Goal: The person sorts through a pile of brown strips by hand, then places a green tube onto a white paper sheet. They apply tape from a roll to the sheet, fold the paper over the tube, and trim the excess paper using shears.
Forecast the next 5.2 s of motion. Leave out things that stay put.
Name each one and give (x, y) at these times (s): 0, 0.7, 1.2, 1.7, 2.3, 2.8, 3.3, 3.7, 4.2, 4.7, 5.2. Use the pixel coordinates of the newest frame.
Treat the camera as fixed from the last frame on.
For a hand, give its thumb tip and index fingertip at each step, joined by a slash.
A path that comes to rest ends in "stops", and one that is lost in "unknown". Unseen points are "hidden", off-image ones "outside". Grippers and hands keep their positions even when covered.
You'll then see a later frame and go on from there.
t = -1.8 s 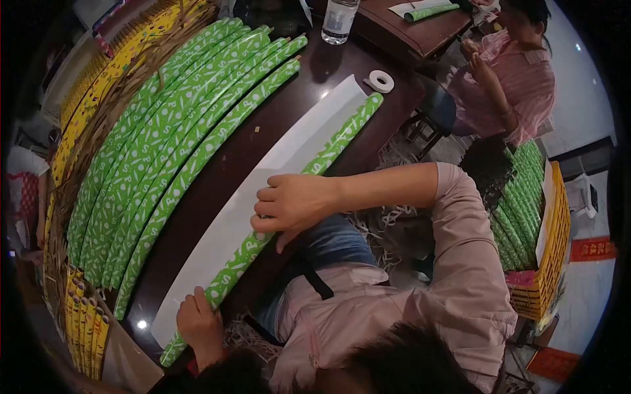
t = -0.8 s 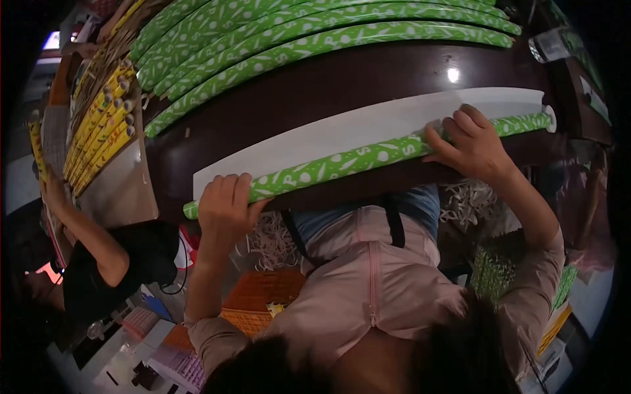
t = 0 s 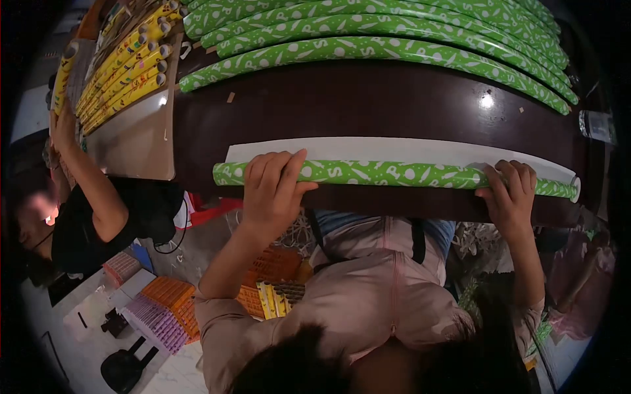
green patterned wrapping paper rolled around a tube: (402, 169) (351, 181) (343, 180) (359, 172) (380, 171) (369, 181) (370, 184) (366, 180) (370, 179) (371, 178) (364, 170)
left hand: (308, 179)/(301, 151) (310, 182)/(299, 167) (257, 178)/(243, 165) (218, 174)/(211, 158) (225, 179)/(219, 154) (228, 186)/(219, 163) (227, 191)/(222, 159) (232, 183)/(240, 154) (237, 181)/(248, 168) (231, 172)/(236, 162) (202, 153)/(200, 135)
right hand: (477, 189)/(488, 165) (253, 148)/(253, 140) (234, 157)/(227, 145) (231, 166)/(221, 155) (234, 174)/(221, 163) (263, 196)/(263, 186) (265, 199)/(260, 182) (268, 198)/(263, 184) (269, 197)/(264, 185) (261, 195)/(262, 184) (257, 171)/(257, 162)

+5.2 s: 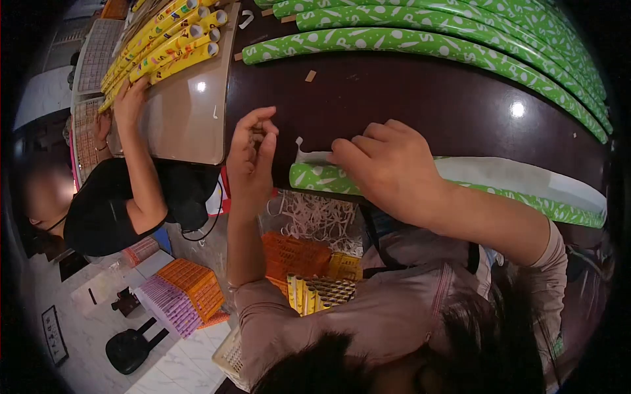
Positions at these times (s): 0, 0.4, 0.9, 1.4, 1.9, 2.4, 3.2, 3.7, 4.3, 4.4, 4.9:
green patterned wrapping paper rolled around a tube: (465, 179) (465, 171) (461, 164) (463, 152) (456, 158) (450, 158) (451, 156) (415, 169) (421, 171) stops
white tape backing strip: hidden hidden hidden hidden hidden hidden hidden (298, 103) (299, 102) (300, 102) (313, 93)
left hand: (273, 136)/(271, 114) (298, 154)/(299, 110) (299, 139)/(287, 100) (294, 134)/(278, 101) (281, 130)/(263, 100) (290, 142)/(259, 110) (287, 139)/(232, 117) (275, 133)/(228, 109) (281, 128)/(251, 92) (283, 129)/(255, 91) (287, 129)/(272, 87)
right hand: (344, 165)/(348, 155) (349, 155)/(351, 150) (341, 192)/(321, 171) (321, 174)/(317, 149) (301, 132)/(298, 125) (301, 138)/(299, 130) (297, 136)/(305, 130) (300, 115)/(310, 106) (304, 111)/(313, 105) (304, 111)/(313, 105) (317, 101)/(322, 91)

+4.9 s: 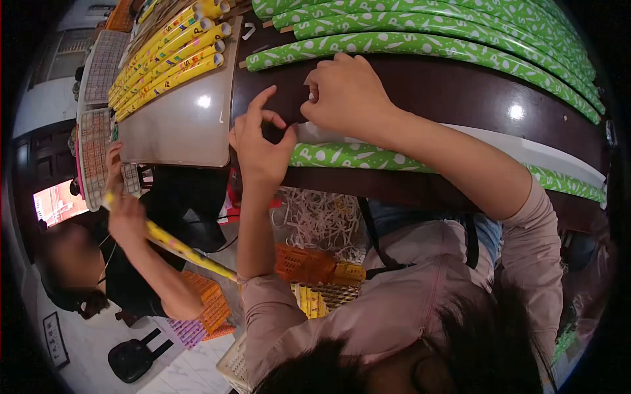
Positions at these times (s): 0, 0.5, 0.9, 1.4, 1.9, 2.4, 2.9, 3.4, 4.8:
green patterned wrapping paper rolled around a tube: (416, 164) (420, 164) (424, 165) (462, 157) (509, 166) (486, 160) (536, 174) (541, 175) (553, 178)
white tape backing strip: (312, 96) (314, 94) (317, 94) (418, 90) (579, 210) (570, 193) (546, 160) (558, 162) (581, 247)
left hand: (289, 130)/(274, 92) (291, 127)/(287, 96) (284, 121)/(291, 103) (335, 162)/(350, 137) (329, 165)/(353, 140) (300, 166)/(333, 139) (481, 191)/(503, 159) (513, 184)/(530, 163) (505, 178)/(523, 159)
right hand: (315, 103)/(320, 94) (317, 103)/(320, 92) (321, 102)/(325, 90) (450, 63)/(458, 55) unknown

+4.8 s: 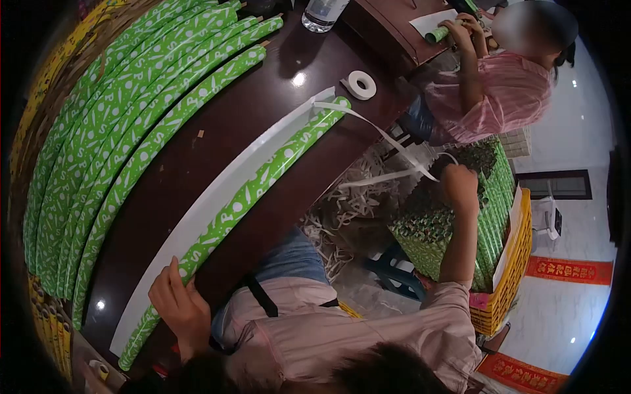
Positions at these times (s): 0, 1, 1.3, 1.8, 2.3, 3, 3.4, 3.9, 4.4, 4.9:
green patterned wrapping paper rolled around a tube: (242, 195) (229, 212) (229, 213) (227, 219) (224, 222) (219, 228) (203, 234) (202, 237) (205, 235) (220, 218)
right hand: (436, 185)/(439, 180) (268, 128)/(249, 124) (258, 140)/(242, 141) (266, 143)/(250, 146) (241, 152)/(223, 151) (232, 162)/(213, 160) (241, 169)/(208, 178) (238, 182)/(201, 190) (225, 229)/(191, 199) (236, 216)/(210, 182)

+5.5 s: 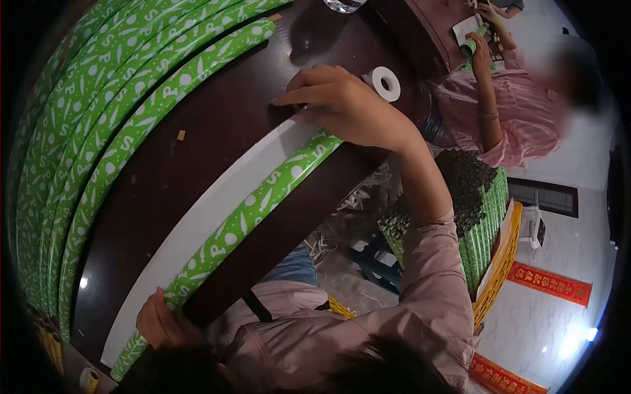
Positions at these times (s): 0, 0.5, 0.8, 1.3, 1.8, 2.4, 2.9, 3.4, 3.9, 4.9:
green patterned wrapping paper rolled around a tube: (234, 219) (222, 228) (222, 229) (215, 231) (224, 235) (218, 242) (219, 242) (218, 241) (220, 242) (209, 246)
right hand: (303, 117)/(282, 104) (303, 133)/(276, 130) (298, 125)/(271, 116) (277, 146)/(246, 143) (262, 173)/(243, 149) (256, 209)/(244, 158) (235, 222)/(233, 155) (239, 229)/(238, 163) (261, 172)/(253, 148) (249, 164)/(230, 160)

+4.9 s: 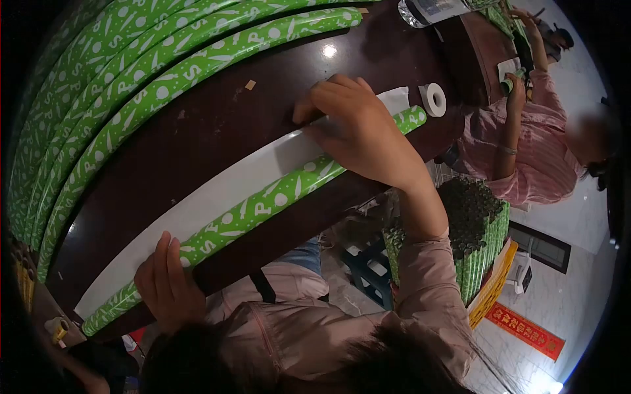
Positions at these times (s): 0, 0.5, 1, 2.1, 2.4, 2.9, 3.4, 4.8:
right hand: (317, 130)/(304, 120) (315, 130)/(305, 125) (313, 129)/(303, 126) (339, 132)/(307, 108) (325, 148)/(308, 127) (316, 150)/(309, 120) (427, 87)/(432, 63) (337, 142)/(344, 108)

